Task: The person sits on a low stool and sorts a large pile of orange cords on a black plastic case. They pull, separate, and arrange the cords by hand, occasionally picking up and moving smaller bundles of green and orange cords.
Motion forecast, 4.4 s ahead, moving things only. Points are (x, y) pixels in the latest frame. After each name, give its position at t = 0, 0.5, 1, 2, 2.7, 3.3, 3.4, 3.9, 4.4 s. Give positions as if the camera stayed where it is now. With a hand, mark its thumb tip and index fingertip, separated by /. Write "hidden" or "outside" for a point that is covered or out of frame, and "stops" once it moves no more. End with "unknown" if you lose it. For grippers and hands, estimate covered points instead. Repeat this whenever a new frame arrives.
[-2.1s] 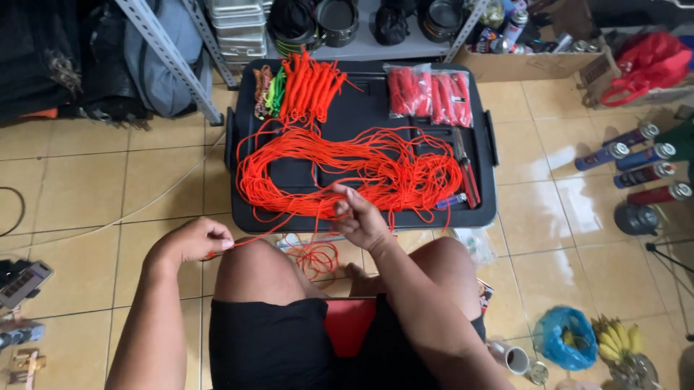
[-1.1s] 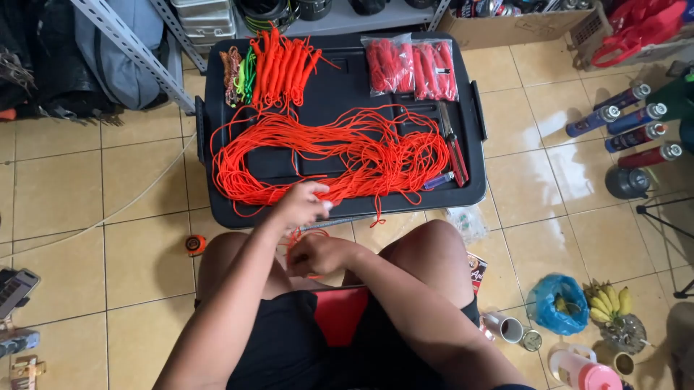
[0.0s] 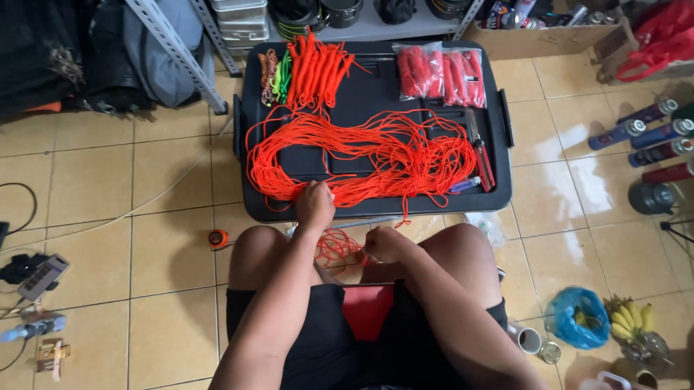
single loose orange cord: (338, 247) (335, 248) (338, 246) (344, 238) (341, 239) (349, 241) (333, 232) (347, 240) (338, 240)
left hand: (332, 195)/(328, 196) (312, 187)/(310, 189) (304, 185)/(302, 185) (312, 178)/(313, 172) (311, 174)/(302, 161) (338, 173)/(333, 160) (395, 178)/(394, 161) (430, 204)/(435, 204) (423, 202)/(424, 201)
right hand: (364, 247)/(366, 248) (358, 242)/(359, 242) (377, 227)/(374, 225) (438, 175)/(447, 170) (484, 166)/(484, 162) (489, 180)/(489, 179) (478, 177)/(480, 175) (519, 188)/(512, 182) (527, 183)/(531, 182)

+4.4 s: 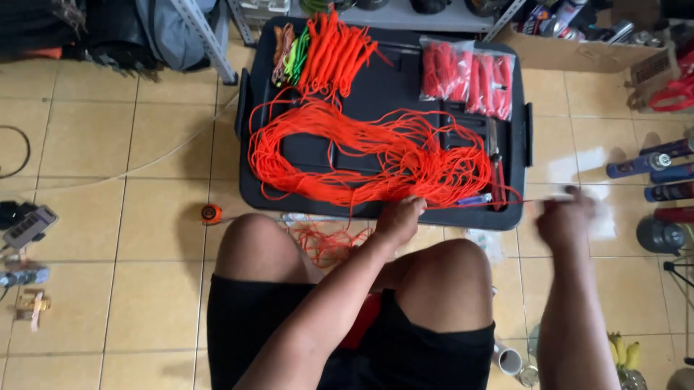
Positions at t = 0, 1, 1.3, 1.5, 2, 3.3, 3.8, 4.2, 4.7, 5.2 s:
single loose orange cord: (327, 241) (343, 253) (331, 245) (328, 235) (322, 236) (323, 237) (318, 234) (323, 236) (320, 233) (326, 238)
left hand: (421, 215)/(423, 214) (130, 102)/(129, 99) (433, 225)/(438, 213) (425, 226)/(429, 226) (412, 211)/(417, 210) (404, 209)/(409, 207) (400, 210)/(407, 207) (406, 204)/(404, 210) (402, 209)/(407, 208) (403, 208)/(408, 206)
right hand: (534, 209)/(538, 209) (433, 205)/(430, 205) (434, 226)/(427, 220) (463, 226)/(458, 223) (423, 224)/(421, 209) (554, 215)/(553, 209) (407, 211)/(406, 204) (579, 214)/(579, 205) (430, 212)/(427, 207) (484, 209)/(481, 195)

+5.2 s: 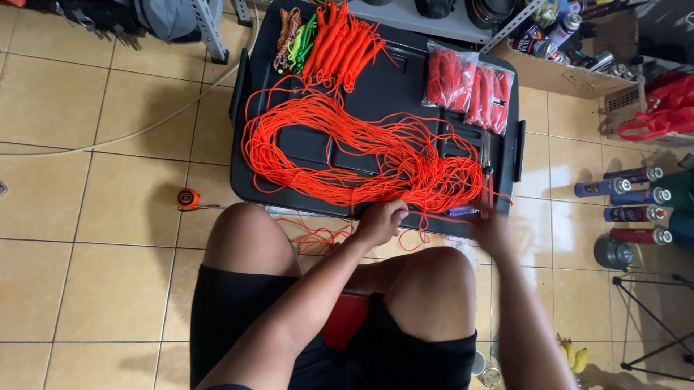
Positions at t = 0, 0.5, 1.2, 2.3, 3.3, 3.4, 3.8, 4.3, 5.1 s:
single loose orange cord: (321, 236) (322, 236) (323, 231) (415, 227) (428, 231) (427, 233) (419, 239) (412, 239) (411, 241)
right hand: (478, 221)/(476, 207) (495, 225)/(493, 220) (428, 219)/(428, 213) (554, 227)/(548, 219) (525, 226)/(538, 211) (463, 221)/(465, 206) (473, 224)/(473, 219) (410, 223)/(406, 210) (413, 221)/(409, 206)

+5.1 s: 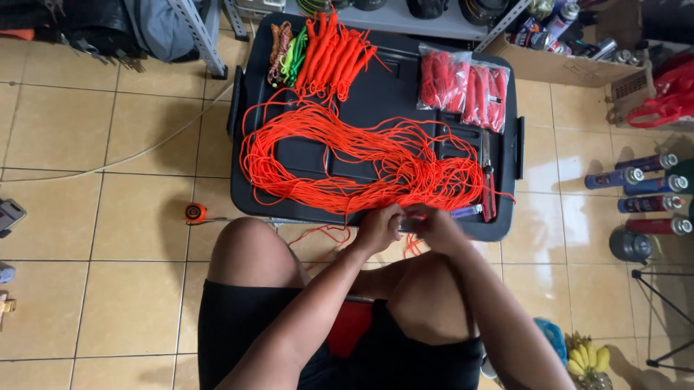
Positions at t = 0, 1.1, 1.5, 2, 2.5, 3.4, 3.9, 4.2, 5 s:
single loose orange cord: (413, 244) (428, 259) (437, 260) (436, 255) (450, 246) (440, 241) (427, 247) (442, 251) (444, 250)
right hand: (414, 223)/(409, 209) (424, 254)/(468, 195) (462, 221)/(510, 176) (467, 243)/(459, 201) (417, 160)/(463, 111) (460, 221)/(453, 218) (424, 220)/(422, 203) (469, 217)/(464, 213) (437, 222)/(435, 220)

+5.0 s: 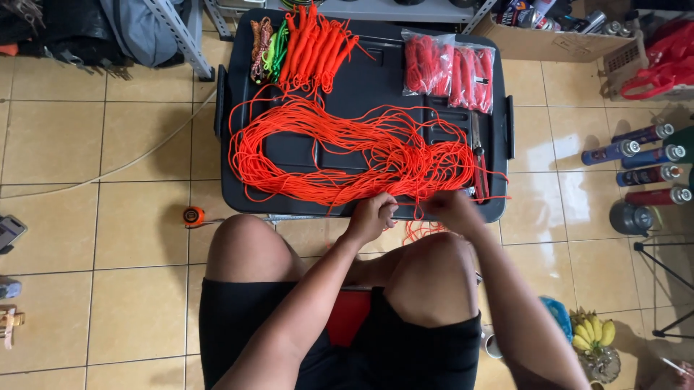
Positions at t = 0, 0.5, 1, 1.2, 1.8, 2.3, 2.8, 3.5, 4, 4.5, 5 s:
single loose orange cord: (423, 229) (442, 227) stops
left hand: (392, 207)/(396, 204) (393, 214)/(396, 210) (323, 193)/(319, 172) (325, 204)/(305, 167) (321, 209)/(319, 189) (328, 209)/(322, 184) (333, 214)/(325, 186) (355, 229)/(344, 183) (333, 208)/(344, 187) (346, 171)/(334, 164) (331, 169)/(326, 161)
right hand: (430, 206)/(427, 204) (637, 224)/(637, 223) (400, 197)/(414, 197) (387, 214)/(394, 208) (374, 205)/(375, 188) (371, 214)/(375, 204) (361, 212)/(362, 197) (355, 206)/(352, 193) (353, 201)/(350, 174) (350, 198)/(348, 181) (351, 197)/(347, 180)

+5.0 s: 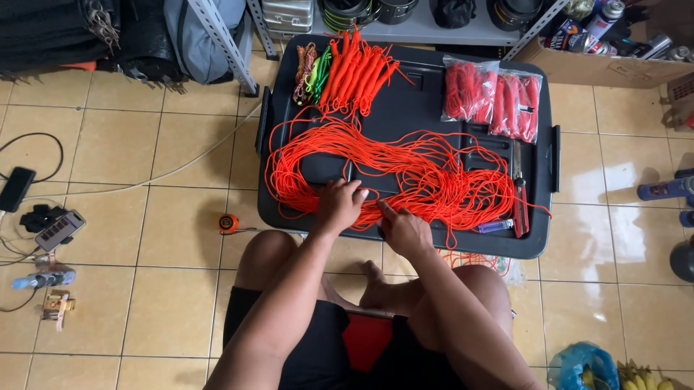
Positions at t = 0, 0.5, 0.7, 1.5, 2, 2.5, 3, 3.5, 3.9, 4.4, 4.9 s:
single loose orange cord: (475, 260) (475, 260) (475, 260) (475, 260) (462, 284) (420, 268) (463, 277) stops
left hand: (363, 191)/(359, 183) (325, 175)/(327, 169) (311, 166)/(317, 159) (349, 206)/(352, 197) (384, 260)/(380, 279) (377, 270)/(379, 263) (365, 189)/(356, 169) (318, 180)/(314, 163) (352, 218)/(353, 198) (349, 232)/(347, 205) (371, 234)/(366, 198)
right hand: (381, 221)/(379, 203) (380, 222)/(380, 202) (380, 222)/(380, 202) (390, 237)/(396, 206) (384, 285)/(375, 272) (440, 232)/(436, 224) (477, 193)/(481, 188) (506, 199)/(509, 194) (420, 231)/(419, 215) (390, 263)/(392, 252) (398, 242)/(400, 233)

